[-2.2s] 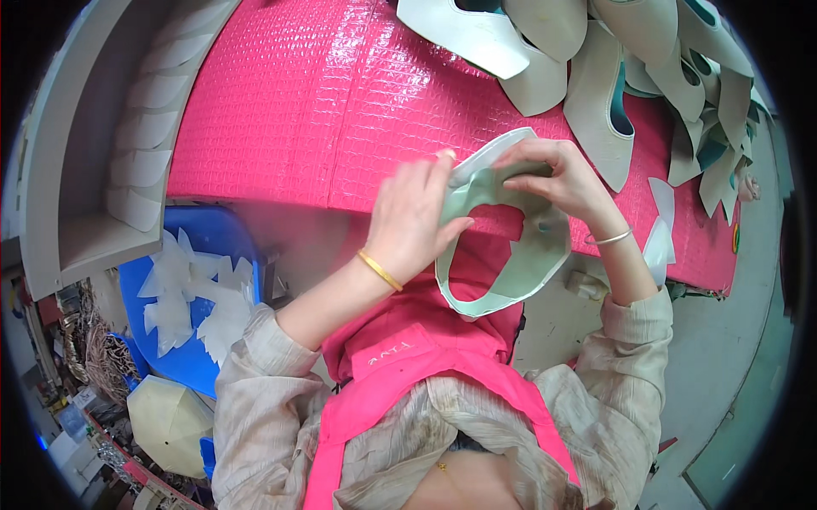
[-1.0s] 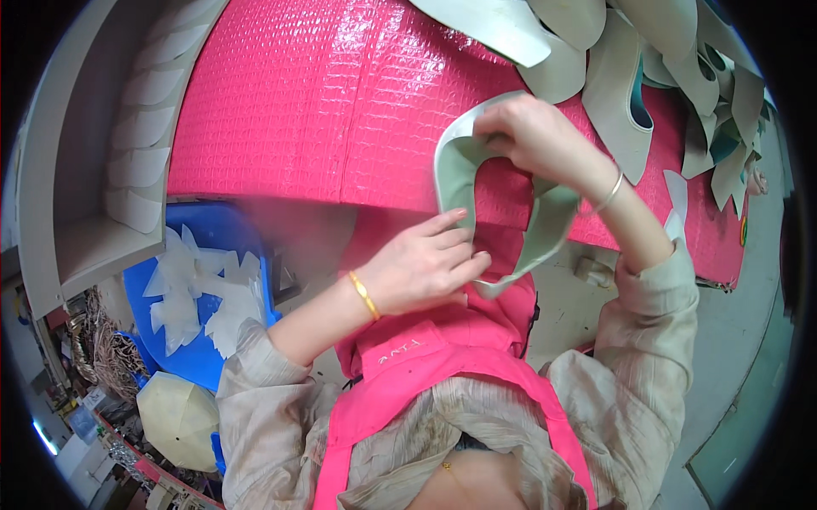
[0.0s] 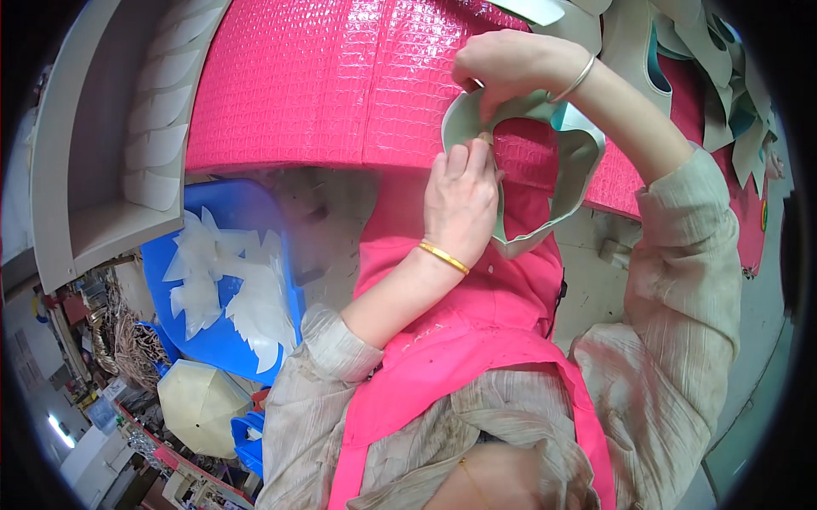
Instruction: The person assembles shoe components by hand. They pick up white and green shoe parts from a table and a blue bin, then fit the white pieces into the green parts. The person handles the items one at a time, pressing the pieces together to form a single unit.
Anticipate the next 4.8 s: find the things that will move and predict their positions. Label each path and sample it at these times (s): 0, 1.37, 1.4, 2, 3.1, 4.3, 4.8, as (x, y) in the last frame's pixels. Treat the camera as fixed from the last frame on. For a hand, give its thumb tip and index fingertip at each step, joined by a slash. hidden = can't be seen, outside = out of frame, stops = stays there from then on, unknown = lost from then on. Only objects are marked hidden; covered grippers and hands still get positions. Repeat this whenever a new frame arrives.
mint green shoe upper: (517, 140) (533, 110) (533, 103) (561, 141) (587, 135) (533, 183) (570, 148)
left hand: (491, 183)/(486, 143) (522, 237)/(517, 216) (518, 273)/(513, 257) (532, 178)/(540, 139) (561, 148)/(554, 136) (596, 90)/(591, 80) (535, 162)/(544, 132)
right hand: (485, 107)/(483, 88) (544, 109)/(546, 95) (544, 107)/(546, 96) (545, 113)/(543, 95) (611, 134)/(609, 121) (566, 152)/(576, 136) (569, 112)/(585, 115)

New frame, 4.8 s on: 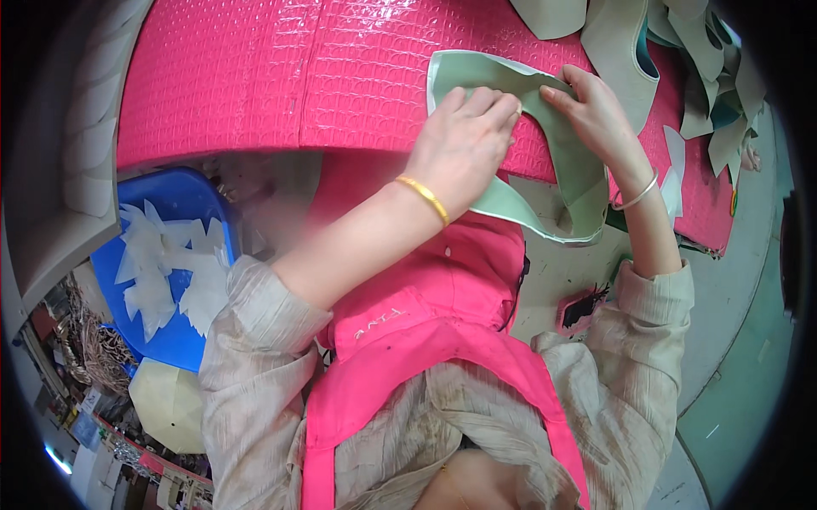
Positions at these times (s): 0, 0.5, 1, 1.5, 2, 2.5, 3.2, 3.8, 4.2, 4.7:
mint green shoe upper: (543, 127) (543, 128) (547, 132) (558, 129) (552, 145) (550, 144) (537, 141) (524, 103) (512, 83) (493, 110)
left hand: (502, 140)/(514, 108) (508, 139)/(519, 112) (521, 144)/(537, 117) (530, 163)/(556, 142) (529, 135)/(551, 115) (526, 137)/(556, 116) (515, 127)/(532, 87) (511, 34)/(515, 7) (386, 185)/(399, 142) (455, 196)/(474, 146)
right hand: (544, 88)/(561, 92) (545, 109)/(559, 86) (552, 124)/(563, 100) (576, 130)/(589, 100) (576, 196)/(565, 143) (574, 214)/(549, 170) (538, 157)/(539, 99) (550, 108)/(545, 64) (548, 140)/(544, 102) (553, 107)/(528, 74)

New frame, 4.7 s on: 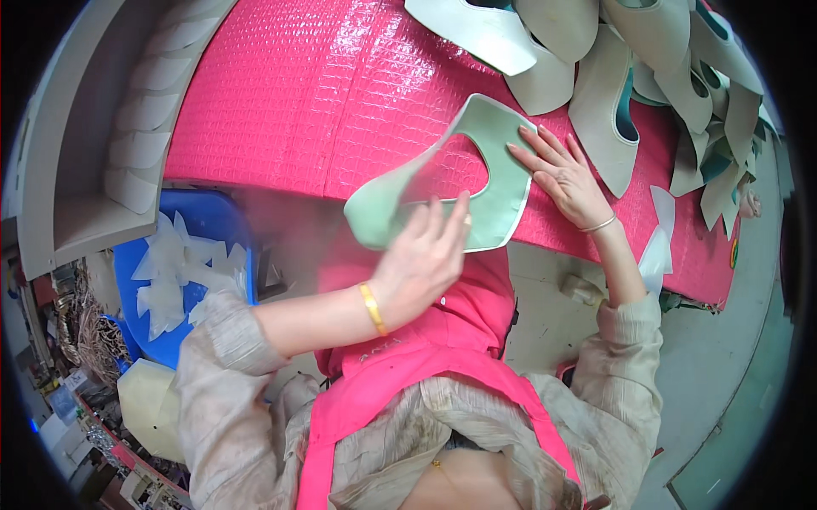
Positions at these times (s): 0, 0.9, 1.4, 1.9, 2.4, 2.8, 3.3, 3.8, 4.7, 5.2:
mint green shoe upper: (479, 178) (375, 135) (379, 121) (412, 122) (514, 161) (518, 171) (560, 193) (701, 258) (707, 262) (707, 262)
white shoe upper with teal lining: hidden hidden hidden hidden hidden hidden outside outside outside (256, 32)
left hand: (441, 250)/(459, 209) (323, 123)/(347, 120) (347, 92)/(363, 96) (398, 60)/(404, 64) (478, 147)/(467, 153) (476, 234)/(471, 231) (516, 324)/(524, 295) (506, 222)/(512, 209) outside (207, 135)/(219, 97)
right hand: (533, 174)/(514, 145) (356, 209)/(385, 210) (373, 163)/(406, 184) (418, 282)/(425, 264) (546, 136)/(530, 130) (547, 122)/(535, 122) (514, 331)/(537, 278) (719, 224)/(731, 230) outside outside

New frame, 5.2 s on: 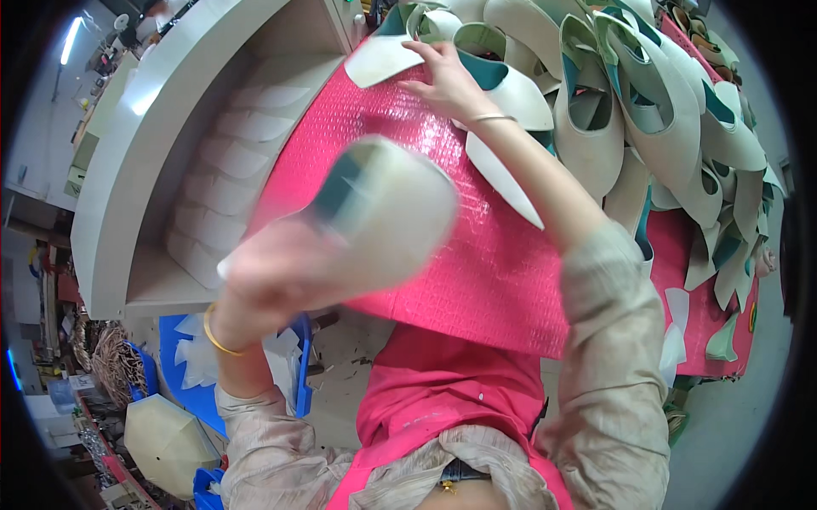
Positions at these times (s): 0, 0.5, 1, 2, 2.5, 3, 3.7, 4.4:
white shoe upper with teal lining: (377, 217) (519, 351) (531, 304) (532, 328) (532, 328) (500, 311) (484, 333) (491, 335)
translucent triangular toe stiffener: (677, 307) (677, 307) (677, 307) (680, 327) (626, 296) (528, 261) (488, 293) (492, 289)
translucent triangular toe stiffener: (673, 353) (673, 353) (673, 353) (654, 371) (674, 348) (672, 342) stops
left hand: (327, 285)/(344, 263) (462, 367)/(488, 324) (487, 258)/(487, 226) (683, 351)/(668, 345) (631, 330)/(617, 324) (503, 278)/(489, 259) (466, 283)/(456, 292) (456, 332)/(484, 303)
right hand: (407, 79)/(402, 50) (537, 344)/(519, 327) (647, 342)/(654, 328) (663, 375)/(686, 343) (683, 315)/(711, 290) (558, 274)/(533, 264) (516, 290)/(515, 269) (531, 290)/(547, 275)

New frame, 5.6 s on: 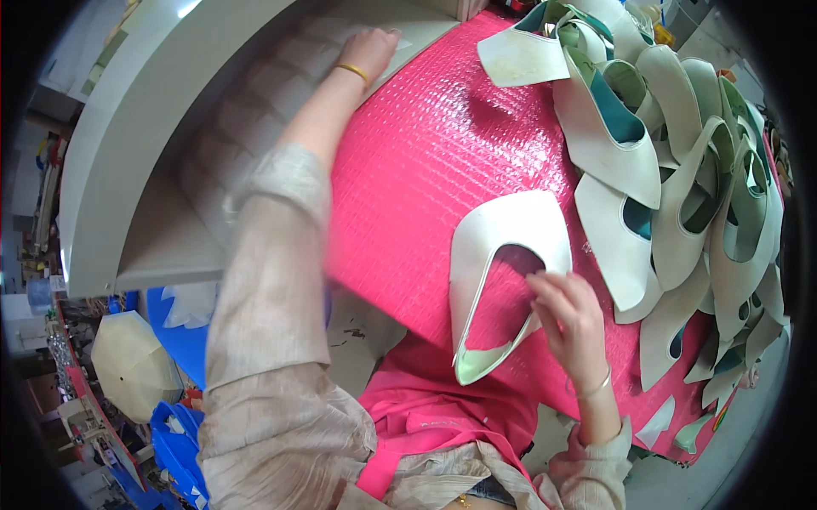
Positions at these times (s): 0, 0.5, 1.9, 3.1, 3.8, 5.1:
white shoe upper with teal lining: (508, 255) (508, 255) (567, 261) (599, 268) (612, 215) (546, 287)
curved white heel stiffener: hidden hidden (654, 390) (649, 367) (645, 289) (558, 361)
left hand: (389, 47)/(396, 34) (377, 22)/(377, 6) (574, 401)/(571, 365) (698, 339)/(665, 339) (730, 282)/(730, 251) (559, 381)/(572, 318)
right hand: (540, 305)/(538, 281) (547, 347)/(540, 328) (659, 404)/(666, 372) (615, 404)/(682, 360) (563, 308)/(597, 285) (581, 316)/(598, 301)

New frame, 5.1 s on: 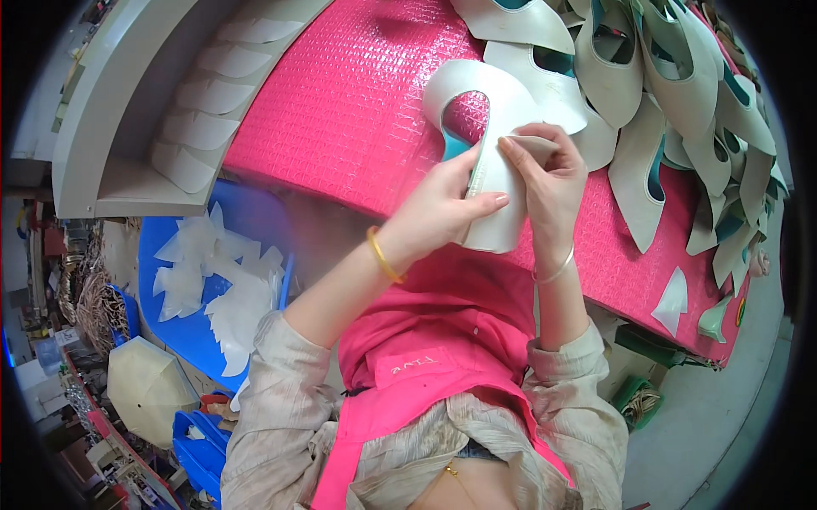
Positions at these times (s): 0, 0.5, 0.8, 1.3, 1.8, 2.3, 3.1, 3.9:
white shoe upper with teal lining: (489, 153) (520, 166) (459, 124) (446, 121) (463, 123) (464, 135) (360, 98) (474, 117)
curved white heel stiffener: (508, 191) (519, 198) (461, 163) (447, 152) (465, 144) (469, 160) (327, 91) hidden
left hand: (510, 200)/(508, 149) (472, 254)/(478, 227) (433, 113)/(453, 115) (399, 70)/(432, 92) (453, 176)/(458, 164) (448, 181)/(464, 172) (362, 117)/(293, 111) (385, 13)/(483, 29)
right hand: (511, 137)/(527, 125) (560, 112)/(548, 116) (541, 136)/(493, 111) (469, 161)/(456, 163) (511, 158)/(478, 159) (534, 114)/(477, 109) (437, 122)/(456, 69) (471, 95)/(499, 49)

